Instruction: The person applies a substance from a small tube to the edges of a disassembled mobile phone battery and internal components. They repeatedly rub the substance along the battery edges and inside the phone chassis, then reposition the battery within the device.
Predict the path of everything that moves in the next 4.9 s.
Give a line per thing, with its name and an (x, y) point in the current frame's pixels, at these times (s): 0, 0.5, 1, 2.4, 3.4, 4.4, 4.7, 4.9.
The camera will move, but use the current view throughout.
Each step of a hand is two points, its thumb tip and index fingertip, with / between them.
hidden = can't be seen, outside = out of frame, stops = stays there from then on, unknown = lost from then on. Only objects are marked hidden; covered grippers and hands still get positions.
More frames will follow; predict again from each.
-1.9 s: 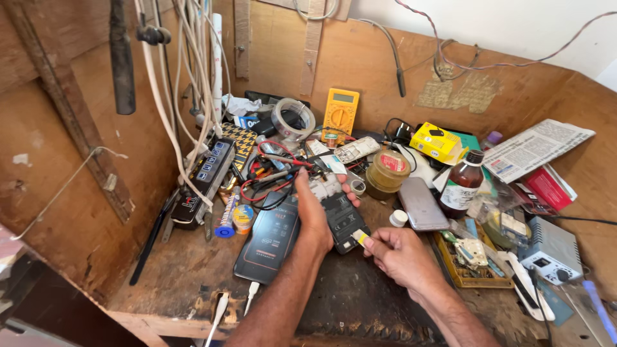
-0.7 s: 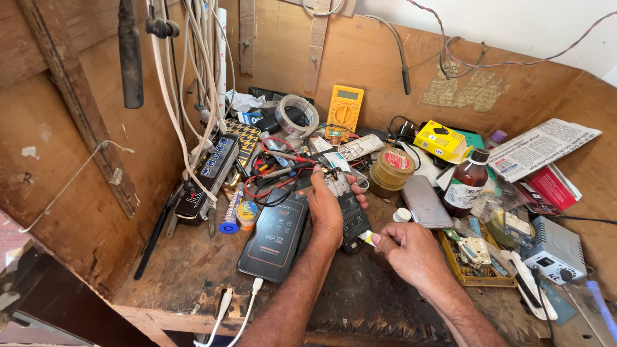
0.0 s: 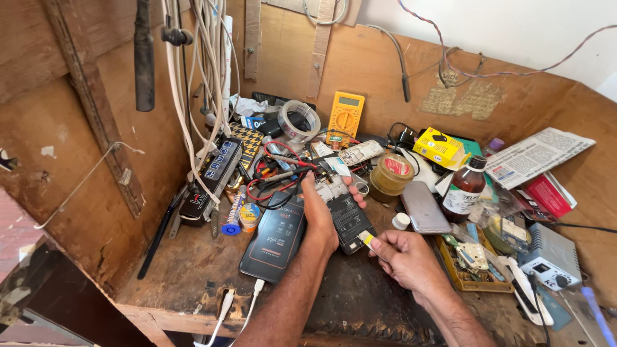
flat metal pry tool with white, blue and yellow label: (370, 241) (368, 242) (369, 244) (412, 263) (394, 239) (378, 243) (372, 242) (370, 242)
right hand: (371, 241)/(372, 256) (371, 242)/(377, 253) (372, 242)/(382, 254) (408, 249)/(398, 237) (394, 230)/(386, 231) (381, 241)/(382, 255) (373, 237)/(373, 257) (372, 237)/(372, 259)

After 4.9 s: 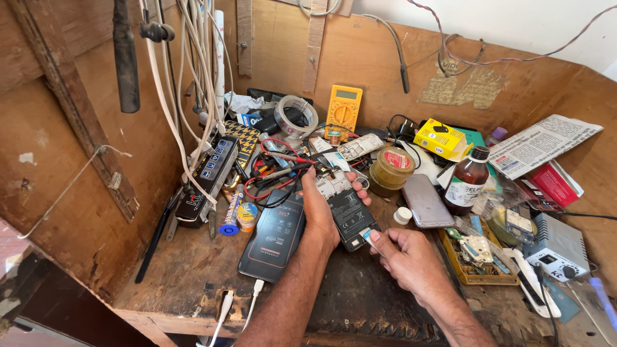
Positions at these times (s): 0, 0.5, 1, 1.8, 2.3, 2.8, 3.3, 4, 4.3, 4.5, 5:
flat metal pry tool with white, blue and yellow label: (371, 238) (365, 239) (376, 244) (371, 243) (369, 243) (368, 244) (368, 242) (371, 240) (371, 241) (371, 243) (395, 230)
right hand: (373, 233)/(374, 255) (366, 234)/(370, 255) (381, 242)/(378, 264) (373, 240)/(375, 262) (372, 239)/(372, 262) (371, 239)/(373, 261) (371, 237)/(372, 254) (374, 233)/(374, 250) (373, 235)/(372, 251) (374, 240)/(373, 258) (398, 230)/(399, 245)

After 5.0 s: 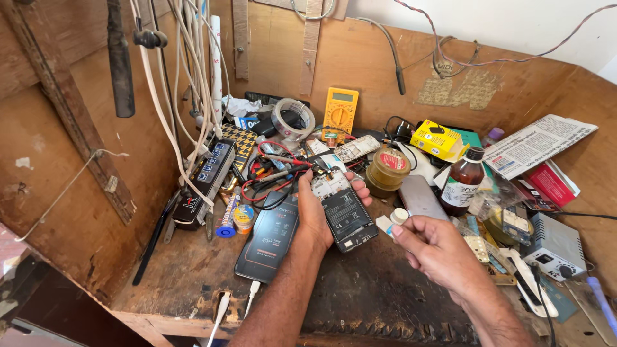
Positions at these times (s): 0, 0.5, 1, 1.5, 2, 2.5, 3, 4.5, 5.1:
flat metal pry tool with white, blue and yellow label: (391, 230) (386, 222) (384, 218) (381, 227) (379, 226) (376, 231) (372, 232) (371, 237) (370, 242)
right hand: (394, 230)/(395, 246) (388, 223)/(392, 241) (387, 219)/(386, 232) (385, 226)/(392, 237) (384, 227)/(389, 233) (378, 232)/(388, 240) (375, 232)/(390, 229) (373, 238)/(373, 257) (375, 244)/(374, 264)

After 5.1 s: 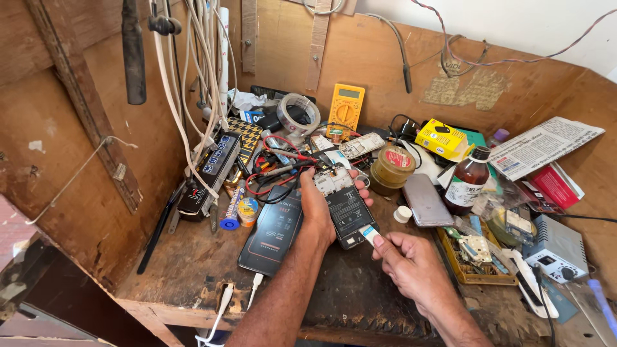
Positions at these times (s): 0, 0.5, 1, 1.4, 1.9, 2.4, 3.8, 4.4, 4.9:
flat metal pry tool with white, blue and yellow label: (373, 237) (377, 236) (374, 238) (372, 236) (369, 237) (372, 239) (373, 233) (372, 233) (387, 242)
right hand: (378, 239)/(377, 259) (382, 238)/(382, 258) (378, 239)/(381, 260) (375, 238)/(378, 260) (370, 237)/(372, 257) (379, 241)/(376, 263) (377, 232)/(379, 254) (376, 235)/(383, 253) (400, 248)/(398, 270)

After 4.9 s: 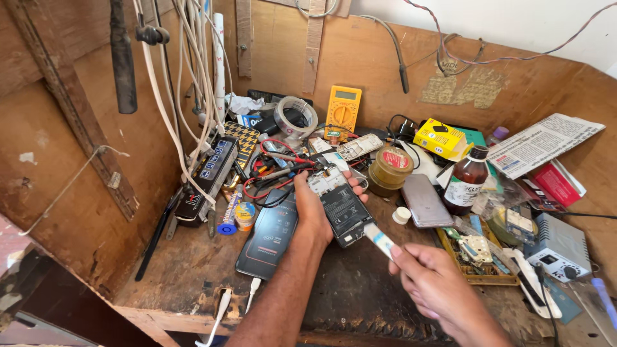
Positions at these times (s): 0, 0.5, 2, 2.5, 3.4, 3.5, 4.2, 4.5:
opened black smartphone with exposed battery: (341, 206) (338, 203) (356, 191) (351, 191) (342, 192) stops
flat metal pry tool with white, blue and yellow label: (385, 245) (406, 233) (392, 223) (386, 214) (371, 213) (369, 215) (369, 210) (364, 209)
left hand: (306, 170)/(346, 172) (315, 173)/(347, 166) (370, 193)/(357, 176) (347, 172)/(332, 173) (338, 176)/(314, 159) (338, 177)/(314, 159) (340, 178)/(319, 164) (326, 164)/(320, 164)
right hand: (397, 251)/(396, 274) (410, 236)/(398, 248) (367, 226)/(377, 224) (361, 219)/(370, 219) (377, 222)/(380, 212) (376, 224)/(381, 217) (372, 217)/(383, 219) (368, 217)/(376, 218)

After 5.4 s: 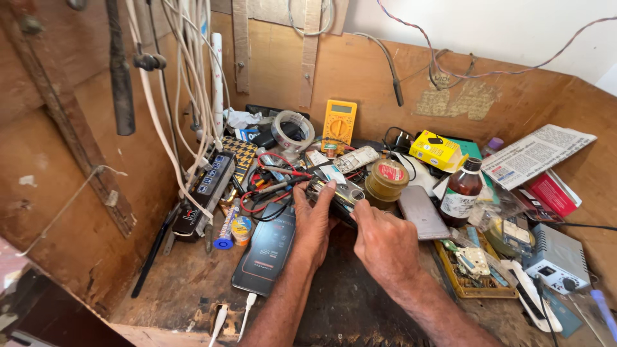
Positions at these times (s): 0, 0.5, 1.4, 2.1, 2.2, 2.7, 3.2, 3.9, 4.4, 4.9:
flat metal pry tool with white, blue and yellow label: hidden hidden (377, 230) (368, 229) (369, 228) (369, 229) (384, 237) (407, 242) (398, 248) (400, 245)
right hand: (356, 215)/(361, 216) (358, 220)/(366, 217) (379, 238)/(387, 231) (370, 236)/(381, 241) (369, 235)/(381, 240) (369, 235)/(381, 239) (375, 238)/(379, 233) (412, 241)/(403, 225) (401, 242)/(391, 230) (400, 245)/(413, 214)

